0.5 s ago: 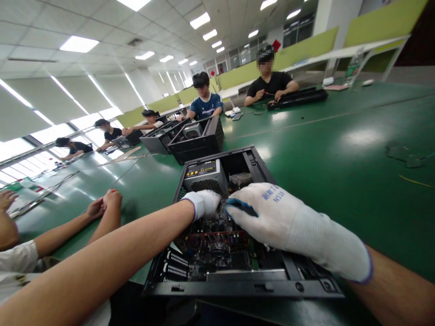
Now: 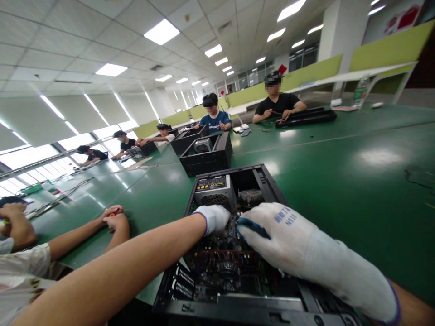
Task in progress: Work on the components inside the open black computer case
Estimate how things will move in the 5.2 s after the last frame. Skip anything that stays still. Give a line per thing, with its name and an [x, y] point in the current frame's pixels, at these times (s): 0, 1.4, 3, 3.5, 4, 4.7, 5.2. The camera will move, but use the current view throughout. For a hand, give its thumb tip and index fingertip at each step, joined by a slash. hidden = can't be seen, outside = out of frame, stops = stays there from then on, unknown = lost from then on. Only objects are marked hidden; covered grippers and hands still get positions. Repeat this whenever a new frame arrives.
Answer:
black computer case with red-edged motherboard: [235, 249] [235, 249] [200, 238] [149, 228] [104, 223] stops
right hand: [243, 229]/[244, 226] [246, 231]/[242, 228] [231, 216]/[228, 196] [163, 203]/[168, 196] [171, 211]/[178, 205] [202, 166]/[207, 152] [204, 162]/[207, 153]

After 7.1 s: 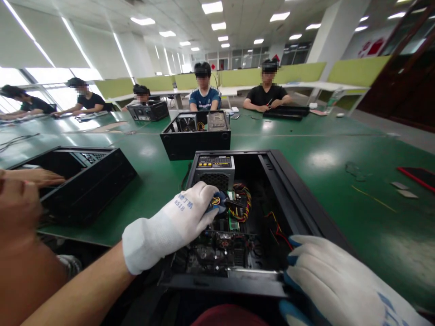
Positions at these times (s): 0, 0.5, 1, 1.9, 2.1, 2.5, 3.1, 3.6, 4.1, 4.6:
round black CPU cooler fan: [217, 200] [217, 201] [211, 198] [211, 199] [212, 201] [220, 201] [222, 196] [266, 205] stops
green RAM stick: [232, 208] [232, 208] [236, 213] [240, 219] [239, 222] [240, 216] [242, 209] stops
left hand: [217, 209]/[217, 196] [220, 206]/[221, 194] [219, 200]/[217, 190] [218, 203]/[218, 190] [220, 208]/[220, 191] [214, 216]/[224, 178] [223, 206]/[223, 189] [220, 208]/[225, 198] [218, 209]/[221, 203] [220, 207]/[222, 204]
right hand: [305, 305]/[291, 276] [248, 232]/[246, 215] [228, 217]/[230, 212] [247, 210]/[251, 205] [236, 205]/[248, 203] [220, 213]/[223, 214] [231, 199]/[238, 204] [256, 168]/[259, 177] [263, 169]/[263, 178] [264, 168]/[263, 177]

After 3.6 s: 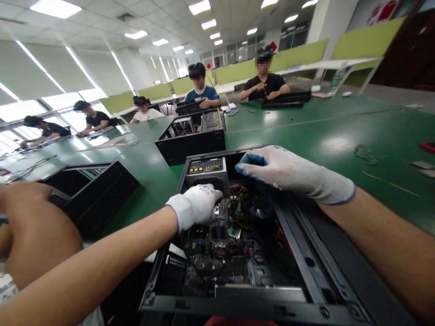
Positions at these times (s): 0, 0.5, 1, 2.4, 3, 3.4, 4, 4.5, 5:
right hand: [238, 168]/[246, 175] [247, 167]/[251, 176] [247, 166]/[250, 175] [247, 167]/[258, 177] [248, 167]/[256, 177] [247, 166]/[256, 177] [247, 167]/[259, 177] [247, 169]/[256, 177] [247, 169]/[255, 177]

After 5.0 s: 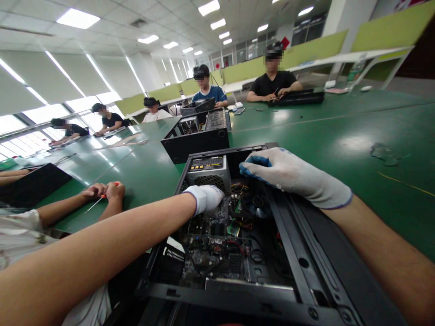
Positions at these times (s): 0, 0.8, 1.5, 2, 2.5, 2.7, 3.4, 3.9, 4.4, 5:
black computer case with dark motherboard: [232, 235] [232, 235] [232, 235] [232, 235] [232, 235] [237, 220] [188, 211] [131, 199] [115, 192] [85, 193]
left hand: [213, 212]/[220, 203] [216, 216]/[219, 204] [217, 217]/[220, 205] [216, 222]/[217, 204] [226, 212]/[222, 204] [212, 233]/[220, 222] unknown
right hand: [244, 168]/[253, 176] [243, 168]/[250, 177] [242, 166]/[250, 178] [242, 167]/[248, 177] [260, 162]/[256, 161] [301, 189]/[300, 169] [216, 196]/[213, 182] [163, 173]/[179, 166] [146, 177]/[165, 166] [195, 150]/[203, 137]

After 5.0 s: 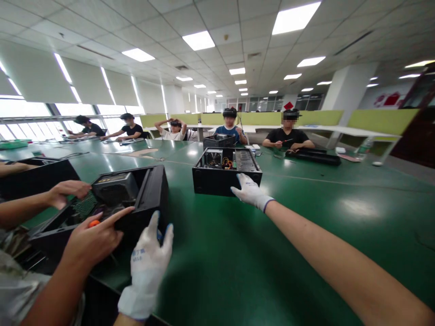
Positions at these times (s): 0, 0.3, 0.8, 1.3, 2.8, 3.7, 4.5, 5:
black computer case with dark motherboard: [112, 213] [114, 202] stops
black computer case with red graphics card: [226, 172] [226, 171] [232, 178] [254, 209] [311, 305] [309, 297] stops
square black CPU fan with heatsink: hidden hidden hidden [231, 196] [231, 196] [269, 240] [284, 252] [288, 252]
left hand: [168, 224]/[158, 211] [137, 188]/[156, 182] [159, 203]/[174, 205] [219, 260]/[220, 238] outside outside outside [270, 316]/[276, 286]
right hand: [231, 187]/[238, 175] [227, 179]/[231, 168] [234, 185]/[239, 181] [262, 234]/[267, 226] [319, 312]/[318, 292] [271, 256]/[268, 232] [296, 262]/[280, 235] [298, 269]/[288, 246]

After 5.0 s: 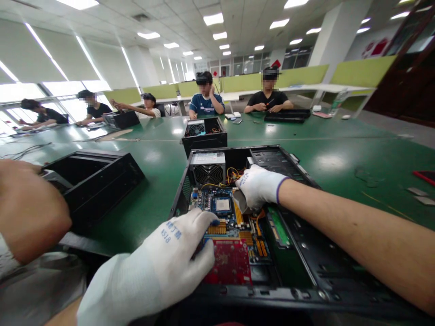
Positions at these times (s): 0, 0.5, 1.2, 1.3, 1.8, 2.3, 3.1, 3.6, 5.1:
black computer case with red graphics card: [253, 226] [253, 226] [253, 226] [253, 226] [253, 226] [253, 226] [253, 226] [253, 226] [236, 215]
square black CPU fan with heatsink: [243, 198] [243, 203] [245, 200] [245, 201] [246, 200] [246, 200] [246, 201] [246, 202] [225, 203]
right hand: [249, 210]/[246, 194] [245, 210]/[243, 194] [248, 211]/[243, 195] [247, 211]/[243, 195] [245, 211]/[242, 196] [244, 210]/[243, 195] [245, 211]/[242, 197] [246, 211]/[242, 196] [294, 181]/[285, 173]

